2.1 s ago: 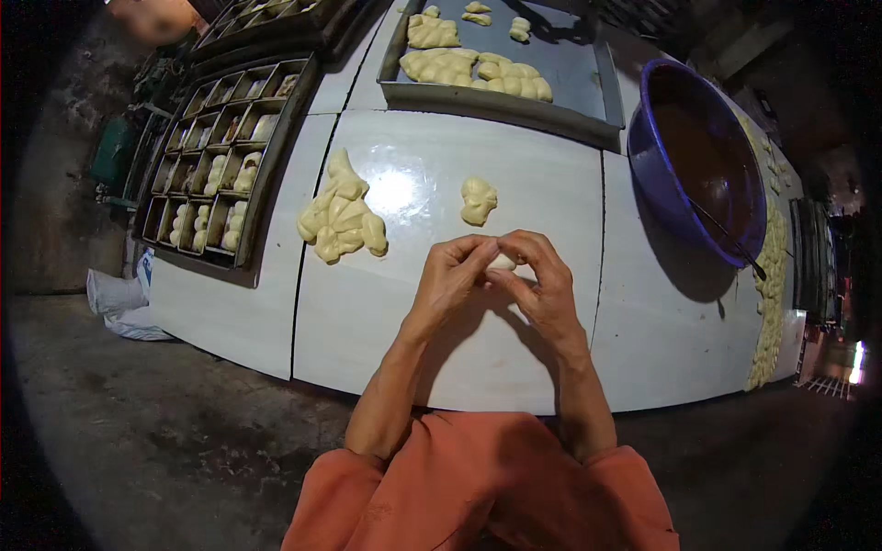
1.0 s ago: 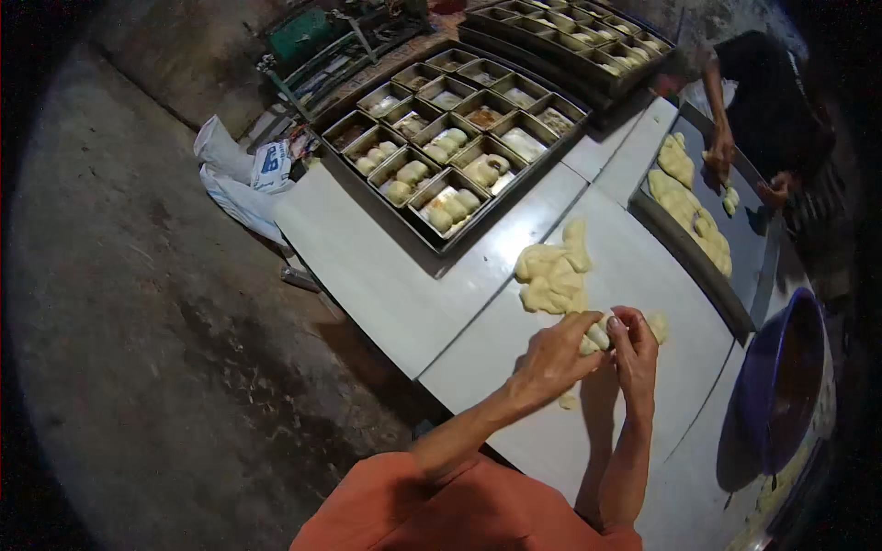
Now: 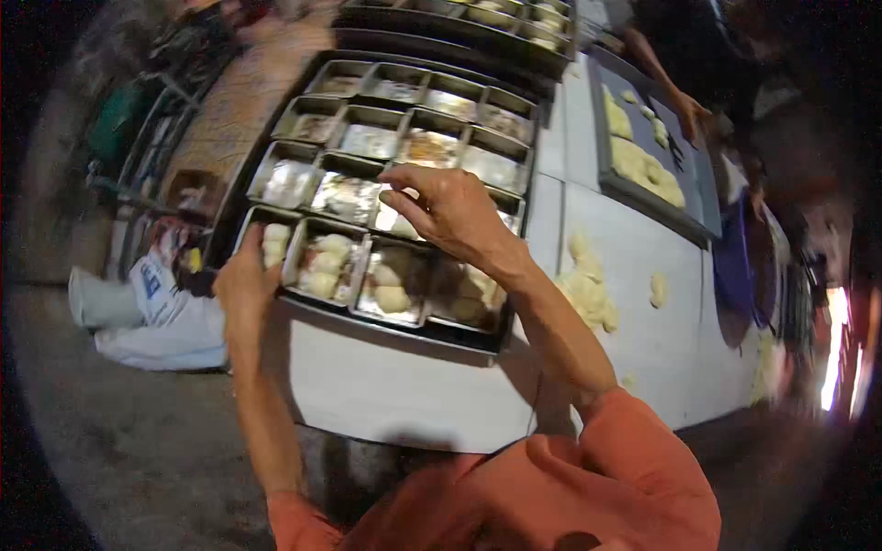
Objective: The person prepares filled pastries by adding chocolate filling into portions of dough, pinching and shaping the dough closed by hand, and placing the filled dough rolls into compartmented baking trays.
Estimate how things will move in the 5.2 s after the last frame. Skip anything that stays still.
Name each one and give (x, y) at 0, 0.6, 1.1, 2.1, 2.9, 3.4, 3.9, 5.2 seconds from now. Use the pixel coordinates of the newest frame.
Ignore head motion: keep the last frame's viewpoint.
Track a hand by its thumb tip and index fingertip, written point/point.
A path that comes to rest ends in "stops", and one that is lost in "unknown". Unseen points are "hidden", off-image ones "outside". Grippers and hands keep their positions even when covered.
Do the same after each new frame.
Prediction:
dough portion: (657, 289) (649, 282) (677, 341) (686, 347) (739, 346) (737, 283) (745, 310) (683, 342)
left hand: (276, 258)/(256, 224) (573, 313)/(560, 271) (669, 347)/(663, 322) (646, 376)/(654, 314) (740, 356)/(736, 312) (701, 335)/(692, 322) (727, 317)/(718, 315) (681, 341)/(680, 331)
right hand: (388, 194)/(388, 177) (644, 287)/(653, 273) (680, 335)/(673, 334) (688, 345)/(679, 331) (730, 342)/(727, 338) (734, 276)/(731, 277) (750, 293)/(746, 291) (687, 334)/(686, 333)

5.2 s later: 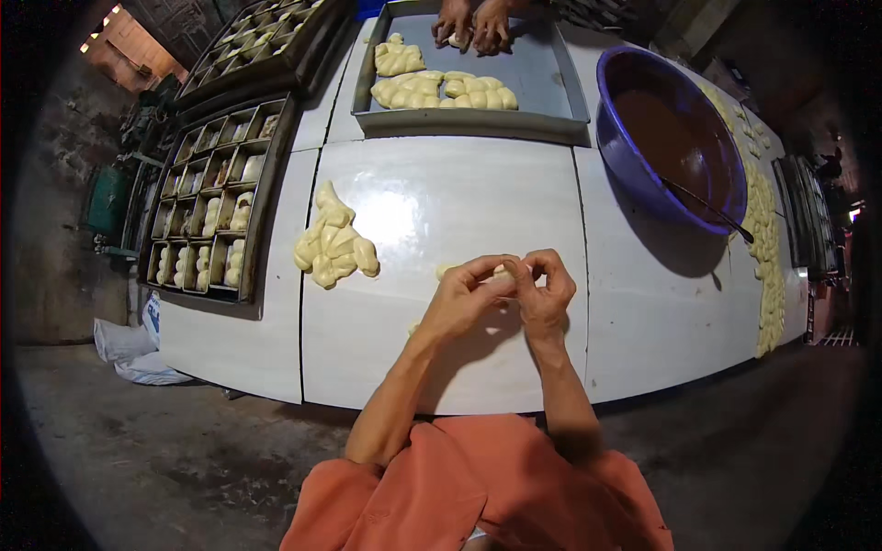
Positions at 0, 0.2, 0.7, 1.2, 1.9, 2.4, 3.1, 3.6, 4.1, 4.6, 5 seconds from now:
dough portion: (504, 273) (510, 288) hidden hidden hidden hidden (514, 309) stops
dough portion: (445, 273) (445, 273) (460, 279) (509, 277) (651, 186) (640, 199) (520, 242) (525, 260) (525, 288) stops
left hand: (507, 273)/(517, 259) (504, 277)/(510, 274) (458, 271)/(454, 269) (462, 257)/(449, 219) (564, 259)/(560, 246) (606, 215)/(613, 218) (518, 226)/(515, 219) (522, 249)/(529, 241) (513, 260)/(508, 257) (349, 259)/(340, 237) (364, 255)/(366, 233)
right hand: (513, 260)/(523, 261) (507, 286)/(519, 274) (484, 286)/(493, 260) (504, 275)/(512, 254) (648, 176)/(647, 180) (655, 174)/(646, 175) (520, 241)/(519, 233) (530, 248)/(544, 239) (527, 289)/(525, 274) (376, 257)/(390, 233) (423, 264)/(432, 254)

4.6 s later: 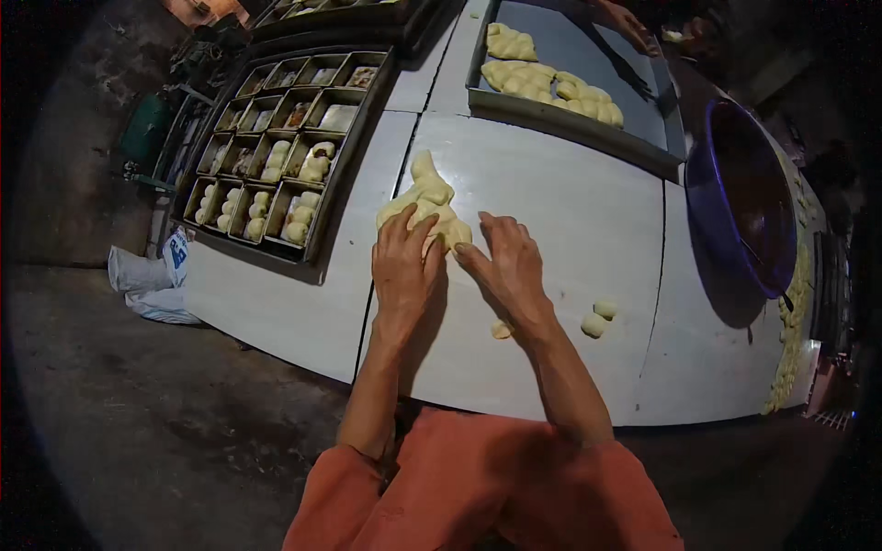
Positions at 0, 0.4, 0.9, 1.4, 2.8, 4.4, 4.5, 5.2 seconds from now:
dough portion: hidden (519, 260) (584, 282) (677, 300) (668, 249) (621, 292) (620, 291) (605, 304)
left hand: (438, 241)/(433, 215) (450, 238)/(456, 216) (563, 286)/(558, 270) (676, 317)/(677, 258) (640, 237)/(640, 238) (621, 269)/(617, 266) (620, 267)/(616, 263) (600, 320)/(587, 266)
right hand: (468, 245)/(484, 222) (520, 263)/(529, 255) (578, 288)/(590, 256) (648, 295)/(656, 287) (677, 251)/(675, 233) (632, 287)/(635, 273) (627, 292)/(629, 276) (619, 294)/(608, 292)

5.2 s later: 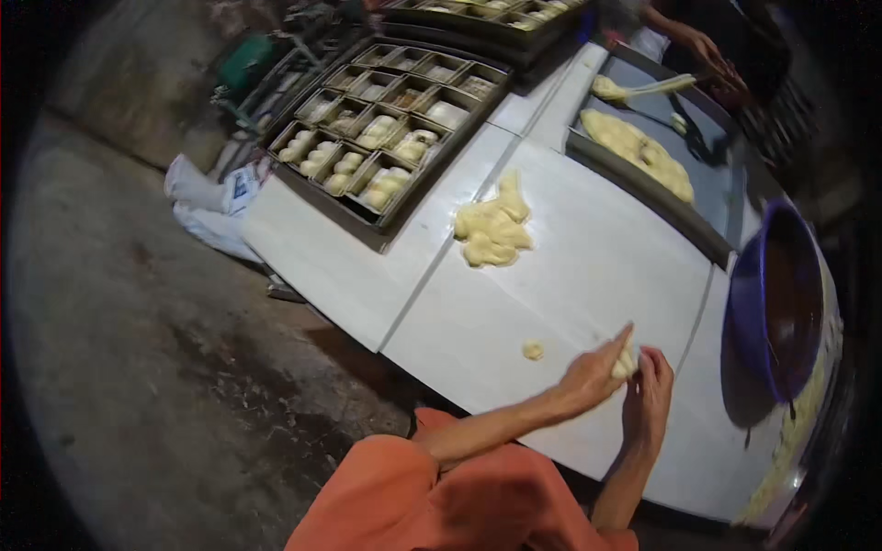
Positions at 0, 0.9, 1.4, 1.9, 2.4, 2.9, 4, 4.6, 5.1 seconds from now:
dough portion: (619, 371) (411, 188) (331, 129) stops
dough portion: (626, 364) (423, 181) (339, 121) stops
dough portion: (628, 355) (349, 130) (348, 113) stops
dough portion: hidden hidden hidden hidden (550, 219) (558, 216) (664, 340) (761, 327) (756, 326)
left hand: (619, 373)/(622, 318) (354, 136)/(351, 116) (340, 131)/(332, 104) (482, 206)/(471, 159) (534, 218)/(528, 210) (540, 229)/(548, 197) (662, 332)/(670, 282) (662, 338)/(663, 323) (689, 336)/(687, 330)
right hand: (643, 351)/(633, 347) (361, 120)/(365, 118) (525, 168)/(543, 167) (502, 188)/(513, 175) (541, 221)/(549, 214) (547, 219)/(551, 216) (662, 333)/(671, 329) (768, 310)/(763, 316) (773, 302)/(765, 306)

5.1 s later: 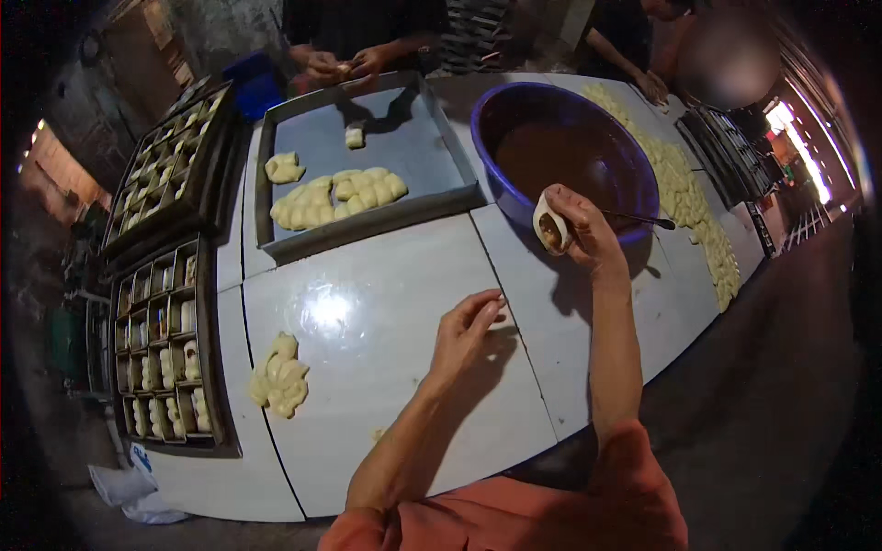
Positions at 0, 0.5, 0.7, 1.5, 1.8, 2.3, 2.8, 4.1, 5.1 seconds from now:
dough portion: (551, 226) (419, 339) (392, 347) (404, 372) (398, 383) hidden hidden (406, 386) (406, 386)
dough portion: hidden hidden hidden hidden hidden hidden (292, 338) (473, 341) (515, 258)
left hand: (492, 301)/(494, 291) (409, 342)/(416, 329) (391, 351)/(395, 338) (395, 370)/(403, 355) (386, 369)/(397, 360) (290, 359)/(261, 338) (292, 351)/(291, 345) (499, 351)/(455, 280) (479, 284)/(493, 278)
right hand: (548, 191)/(545, 200) (419, 358)/(415, 323) (400, 351)/(398, 341) (398, 356)/(409, 359) (403, 385)/(405, 370) (304, 339)/(303, 312) (284, 340)/(290, 335) (495, 314)/(485, 310) (524, 225)/(517, 224)

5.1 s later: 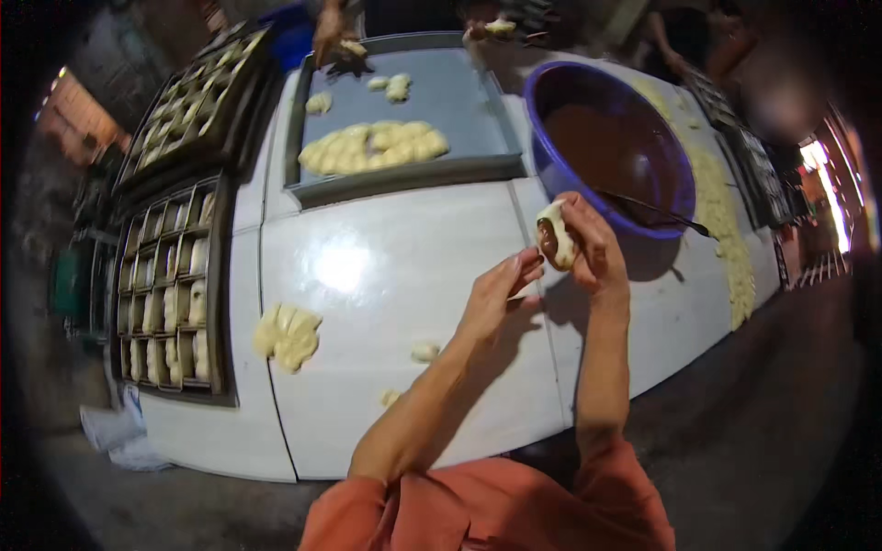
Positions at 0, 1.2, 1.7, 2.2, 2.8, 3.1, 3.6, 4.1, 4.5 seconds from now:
dough portion: (555, 236) (423, 318) (421, 337) (433, 333) stops
dough portion: hidden hidden hidden hidden (385, 321) (383, 341) (492, 351) (613, 191) (614, 195)
left hand: (516, 257)/(527, 253) (412, 311)/(420, 299) (414, 314)/(427, 316) (296, 319)/(292, 308) (291, 299)/(290, 287) (363, 344)/(364, 319) (507, 361)/(487, 295) (554, 304)/(545, 283) (551, 285)/(544, 273)
right hand: (569, 204)/(561, 201) (419, 309)/(428, 299) (428, 341)/(430, 312) (361, 324)/(372, 305) (380, 322)/(385, 307) (388, 347)/(394, 321) (490, 350)/(496, 314) (614, 177)/(609, 177) (612, 173)/(607, 181)

